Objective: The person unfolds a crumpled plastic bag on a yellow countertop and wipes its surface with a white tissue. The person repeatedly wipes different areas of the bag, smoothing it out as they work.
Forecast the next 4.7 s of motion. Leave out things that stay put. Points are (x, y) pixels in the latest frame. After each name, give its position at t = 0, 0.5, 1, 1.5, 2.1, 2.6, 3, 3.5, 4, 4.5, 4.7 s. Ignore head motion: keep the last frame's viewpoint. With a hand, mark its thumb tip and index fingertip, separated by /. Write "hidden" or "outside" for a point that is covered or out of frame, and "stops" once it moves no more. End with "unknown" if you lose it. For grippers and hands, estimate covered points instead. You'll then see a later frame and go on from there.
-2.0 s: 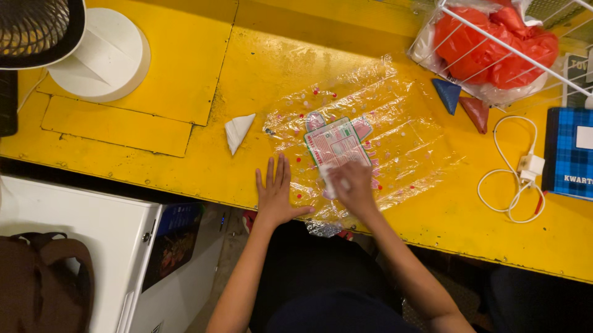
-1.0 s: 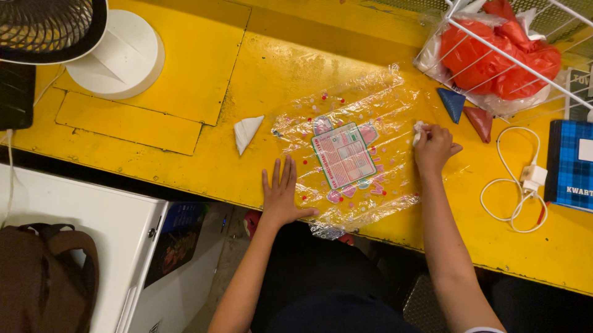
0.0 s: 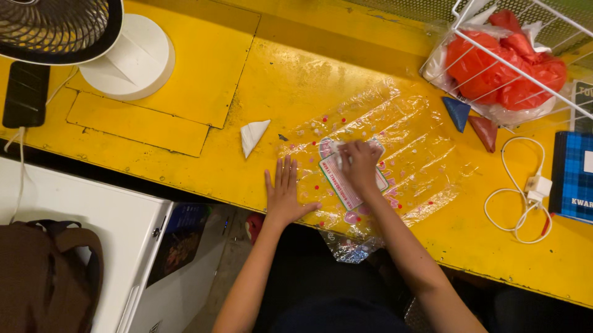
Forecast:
clear printed plastic bag: (372, 168) (371, 169) (382, 188) stops
crumpled white tissue: (338, 155) (406, 125) (306, 171) (372, 143) (410, 136) (317, 148) (380, 128) (428, 119) (300, 173) (368, 144) (396, 137)
right hand: (341, 153)/(341, 150) (409, 124)/(411, 123) (308, 170)/(309, 168) (373, 142)/(375, 141) (415, 132)/(417, 132) (320, 149)/(319, 145) (382, 128)/(383, 126) (430, 115)/(432, 114) (302, 174)/(301, 170) (371, 143)/(372, 141) (398, 137)/(400, 136)

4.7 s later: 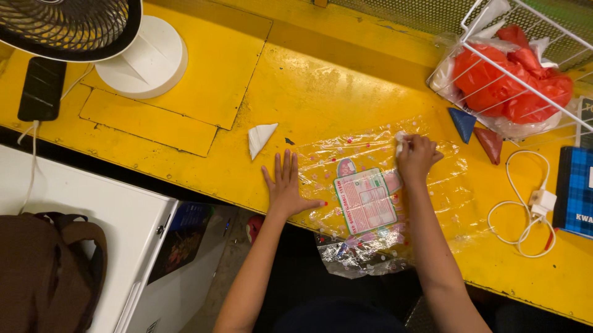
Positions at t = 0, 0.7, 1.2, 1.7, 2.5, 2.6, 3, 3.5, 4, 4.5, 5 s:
clear printed plastic bag: (385, 194) (386, 185) (384, 185) (383, 184) (375, 173) (375, 172) (375, 171) (374, 165) (369, 158) (370, 156) (352, 138)
crumpled white tissue: (401, 142) (355, 164) (344, 173) (426, 147) (326, 186) (352, 183) (427, 154) (379, 171) (340, 199) (425, 156) (370, 174)
left hand: (323, 207)/(292, 155) (322, 198)/(310, 165) (323, 199)/(310, 161) (323, 196)/(306, 162) (325, 211)/(311, 165) (326, 212)/(311, 165) (324, 208)/(313, 169) (338, 225)/(329, 177) (334, 223)/(321, 171) (337, 221)/(318, 171) (330, 214)/(319, 170)
right hand: (403, 142)/(406, 141) (358, 164)/(360, 162) (348, 171)/(348, 167) (428, 149)/(431, 147) (329, 188)/(328, 185) (350, 180)/(350, 176) (428, 154)/(431, 153) (384, 169)/(386, 167) (342, 200)/(341, 197) (425, 156)/(428, 156) (373, 171)/(375, 169)

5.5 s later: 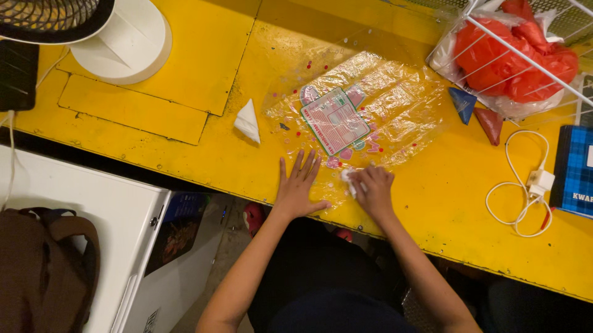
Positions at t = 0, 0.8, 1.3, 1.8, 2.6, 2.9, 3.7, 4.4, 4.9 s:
clear printed plastic bag: (352, 122) (352, 120) (366, 148) (362, 148) (361, 147) (361, 149) (344, 158) (326, 139) (320, 134)
crumpled white tissue: (348, 179) (441, 123) (394, 167) (354, 176) (407, 122) (397, 122) (414, 152) (373, 195) (368, 191)
left hand: (329, 207)/(316, 157) (332, 209)/(319, 161) (335, 197)/(324, 165) (320, 183)/(298, 155) (309, 182)/(295, 153) (308, 182)/(296, 152) (286, 162)/(292, 137) (331, 184)/(329, 160) (333, 200)/(331, 194)
right hand: (353, 182)/(352, 177) (444, 126)/(445, 123) (397, 159)/(387, 155) (357, 170)/(355, 165) (411, 121)/(409, 118) (394, 128)/(399, 124) (417, 149)/(419, 149) (374, 198)/(370, 194) (371, 193)/(372, 186)

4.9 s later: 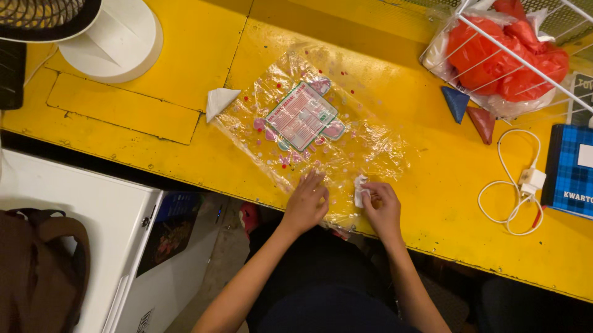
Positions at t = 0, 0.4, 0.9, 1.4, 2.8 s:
crumpled white tissue: (361, 191) (322, 200) (334, 172) (357, 139) (309, 193)
left hand: (327, 200)/(324, 194) (329, 210)/(314, 174) (319, 213)/(301, 180) (321, 212)/(301, 177) (323, 213)/(298, 175)
right hand: (364, 192)/(365, 186) (323, 210)/(321, 195) (339, 184)/(334, 174) (363, 145)/(358, 136) (315, 200)/(304, 192)

